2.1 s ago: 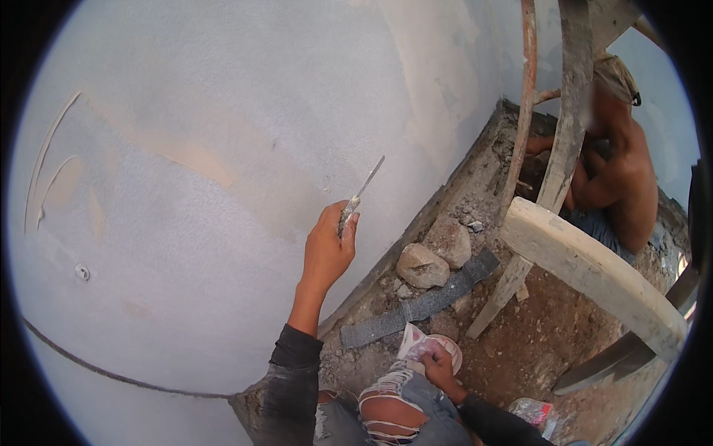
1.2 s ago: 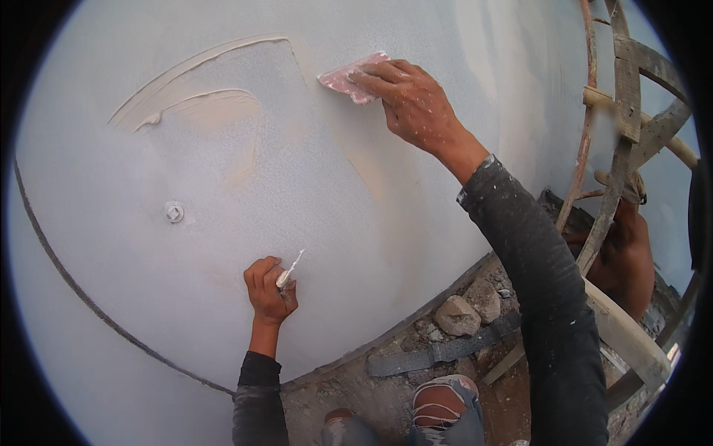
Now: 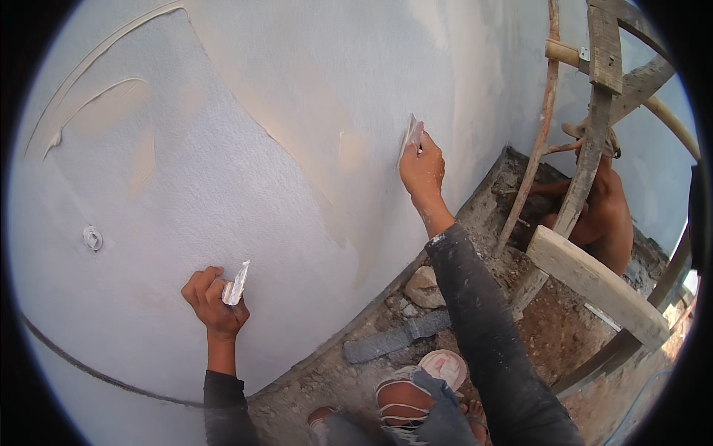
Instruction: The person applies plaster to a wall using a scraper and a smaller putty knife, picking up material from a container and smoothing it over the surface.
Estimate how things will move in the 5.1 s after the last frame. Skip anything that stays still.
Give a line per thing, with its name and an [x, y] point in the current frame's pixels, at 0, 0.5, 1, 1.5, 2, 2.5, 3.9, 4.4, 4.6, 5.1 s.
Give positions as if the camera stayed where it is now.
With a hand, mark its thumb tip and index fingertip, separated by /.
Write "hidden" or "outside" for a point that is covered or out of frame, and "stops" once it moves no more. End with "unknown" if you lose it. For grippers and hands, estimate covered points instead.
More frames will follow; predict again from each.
small metal putty knife: [237, 284] [234, 292] [226, 295] [231, 288] [232, 284] [228, 287] [209, 284] [219, 295] [218, 291] [190, 293]
pink plastic scraper: [412, 136] [385, 170] [370, 277] [414, 236] [341, 280] [372, 257] [453, 199] [321, 146] [287, 165] [453, 216]
left hand: [235, 285]/[224, 282] [231, 287]/[222, 287] [228, 290]/[217, 282] [230, 286]/[219, 283] [234, 282]/[224, 284] [231, 287]/[219, 280] [218, 285]/[206, 273] [227, 294]/[216, 291] [229, 292]/[210, 278] [205, 292]/[178, 274]
right hand: [411, 147]/[416, 136] [406, 188]/[387, 166] [386, 291]/[371, 272] [411, 243]/[413, 229] [360, 288]/[341, 274] [382, 273]/[369, 254] [456, 196]/[454, 196] [345, 167]/[330, 137] [309, 193]/[286, 173] [452, 216]/[454, 211]

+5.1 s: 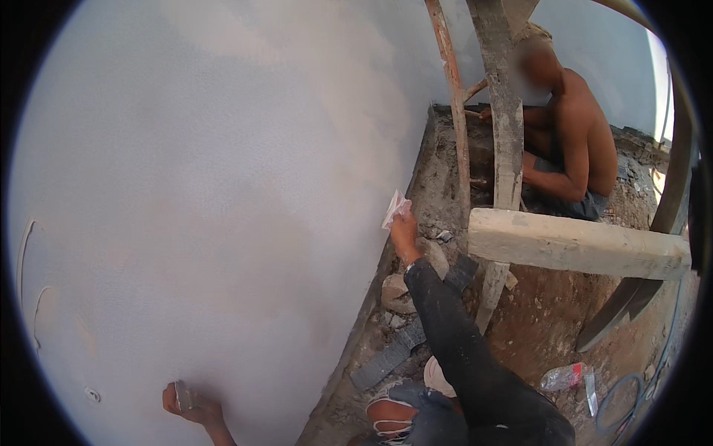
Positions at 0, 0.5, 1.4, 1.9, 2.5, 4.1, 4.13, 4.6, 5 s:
small metal putty knife: [183, 397] [172, 416] [181, 401] [177, 404] [184, 392] [200, 383] [201, 383] [182, 403] hidden
pink plastic scraper: [397, 211] [394, 208] [391, 205] [318, 225] [395, 214] [274, 362] [275, 360] [140, 216] [134, 247]
left hand: [192, 393]/[167, 385] [175, 407]/[165, 401] [192, 396]/[182, 388] [189, 399]/[169, 390] [190, 390]/[167, 380] [202, 384]/[195, 385] [203, 384]/[195, 384] [190, 405]/[177, 400] unknown
right hand: [395, 213]/[396, 205] [393, 210]/[392, 204] [392, 203]/[392, 204] [335, 235]/[324, 220] [395, 213]/[395, 214] [297, 361]/[274, 362] [294, 349]/[272, 346] [152, 238]/[144, 214] [144, 255]/[122, 236]

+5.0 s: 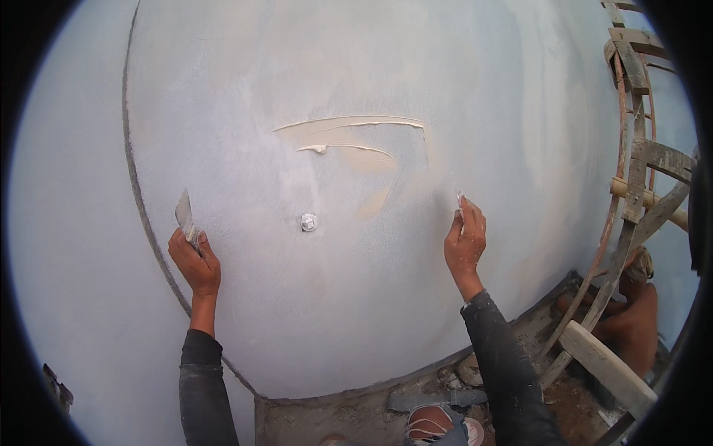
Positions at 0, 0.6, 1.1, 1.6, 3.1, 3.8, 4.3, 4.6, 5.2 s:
small metal putty knife: [187, 223] [200, 215] [202, 213] [205, 224] [203, 216] [204, 217] [201, 216] [202, 216] [194, 213]
pink plastic scraper: [460, 209] [489, 191] [347, 249] [325, 248] [452, 175] [356, 157] [428, 222] [487, 101] [434, 222]
left hand: [200, 233]/[191, 226] [203, 221]/[193, 217] [208, 219]/[198, 217] [212, 218]/[200, 215] [208, 220]/[197, 216] [210, 221]/[200, 218] [206, 221]/[196, 218] [206, 222]/[196, 217] [199, 223]/[191, 219]
right hand: [460, 217]/[461, 198] [487, 203]/[490, 193] [358, 267]/[348, 247] [342, 257]/[321, 245] [444, 187]/[452, 182] [380, 159]/[351, 162] [449, 233]/[435, 217] [500, 112]/[496, 97] [449, 237]/[442, 221]

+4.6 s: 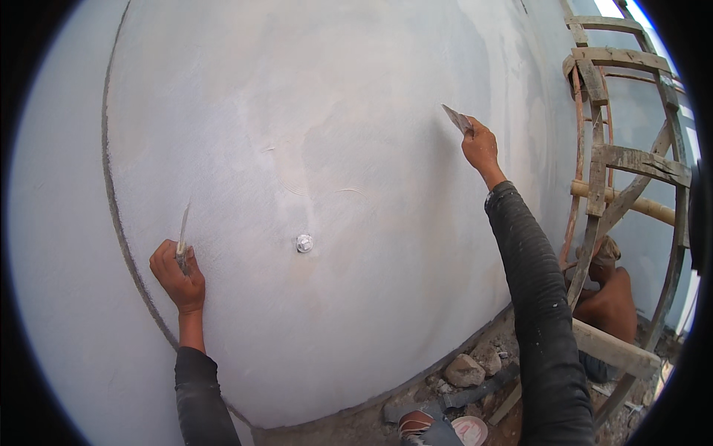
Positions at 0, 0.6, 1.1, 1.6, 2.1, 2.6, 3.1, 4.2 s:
small metal putty knife: [183, 241] [174, 238] [181, 241] [180, 244] [256, 428] [260, 430] [278, 397] [304, 397]
pink plastic scraper: [457, 119] [413, 235] [429, 186] [326, 166] [154, 159] [142, 154] [158, 200] [155, 3]
left hand: [187, 247]/[177, 243] [179, 249]/[170, 244] [186, 246]/[176, 243] [194, 257]/[183, 254] [266, 445]/[260, 440] outside [306, 417]/[297, 415] [310, 421]/[300, 415]
right hand: [468, 129]/[465, 116] [428, 246]/[421, 233] [440, 204]/[435, 188] [320, 186]/[330, 165] [183, 160]/[164, 152] [162, 157]/[149, 147] [172, 211]/[148, 196] outside

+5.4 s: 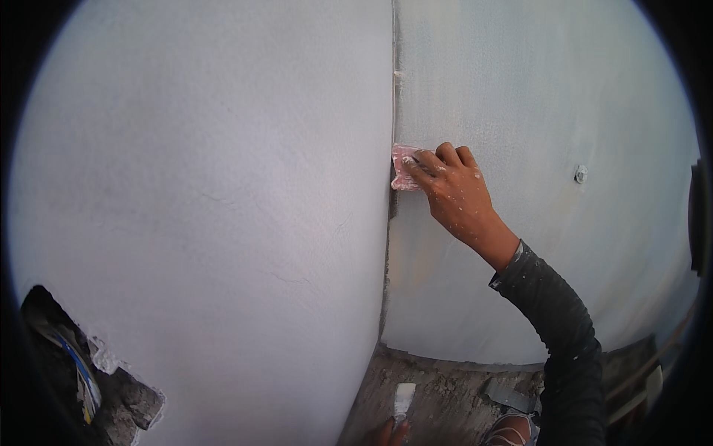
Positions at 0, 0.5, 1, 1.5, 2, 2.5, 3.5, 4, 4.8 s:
small metal putty knife: [402, 404] [391, 409] [386, 413] [383, 407] [391, 388] [395, 378] [375, 413] [366, 421] [416, 403]
pink plastic scraper: [409, 167] [409, 263] [401, 310] [395, 354] [444, 337] [431, 386] [418, 402] [414, 405] [444, 418]
left hand: [404, 433]/[395, 418] [394, 432]/[389, 434] [389, 430]/[392, 438] [395, 425]/[400, 428] [401, 394]/[403, 396] [406, 393]/[406, 395] [384, 410]/[390, 415] [374, 413]/[382, 416] [419, 416]/[414, 413]
right hand: [434, 180]/[414, 164] [415, 280]/[402, 260] [406, 325]/[392, 308] [402, 366]/[387, 353] [460, 333]/[453, 331] [459, 151]/[437, 114] [391, 283]/[391, 245] [373, 359]/[372, 338] [443, 416]/[442, 405]

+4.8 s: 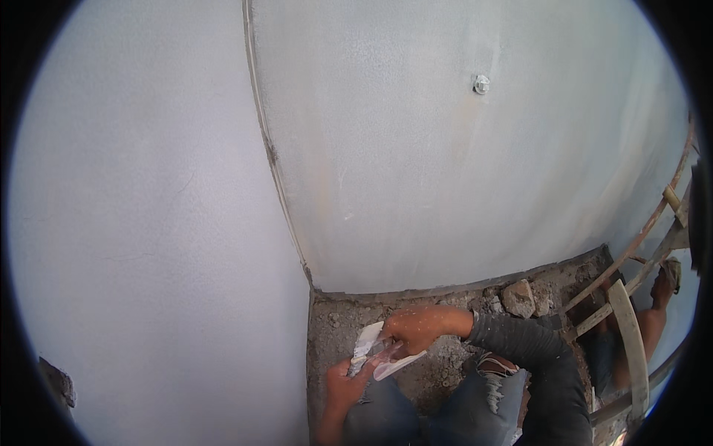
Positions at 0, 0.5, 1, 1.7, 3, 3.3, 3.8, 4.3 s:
small metal putty knife: [364, 348] [314, 322] [324, 330] [323, 326] stops
pink plastic scraper: [397, 358] [452, 209] [419, 128] [451, 75] [329, 135] outside [413, 33] [347, 224]
left hand: [371, 361]/[367, 358] [335, 335]/[342, 338] [344, 343]/[353, 343] [344, 343]/[352, 343] [338, 341]/[350, 340] stops
right hand: [394, 358]/[389, 346] [464, 217]/[462, 199] [410, 157]/[412, 132] [452, 102]/[459, 72] [350, 150]/[338, 132] outside [435, 61]/[429, 37] [363, 222]/[354, 204]

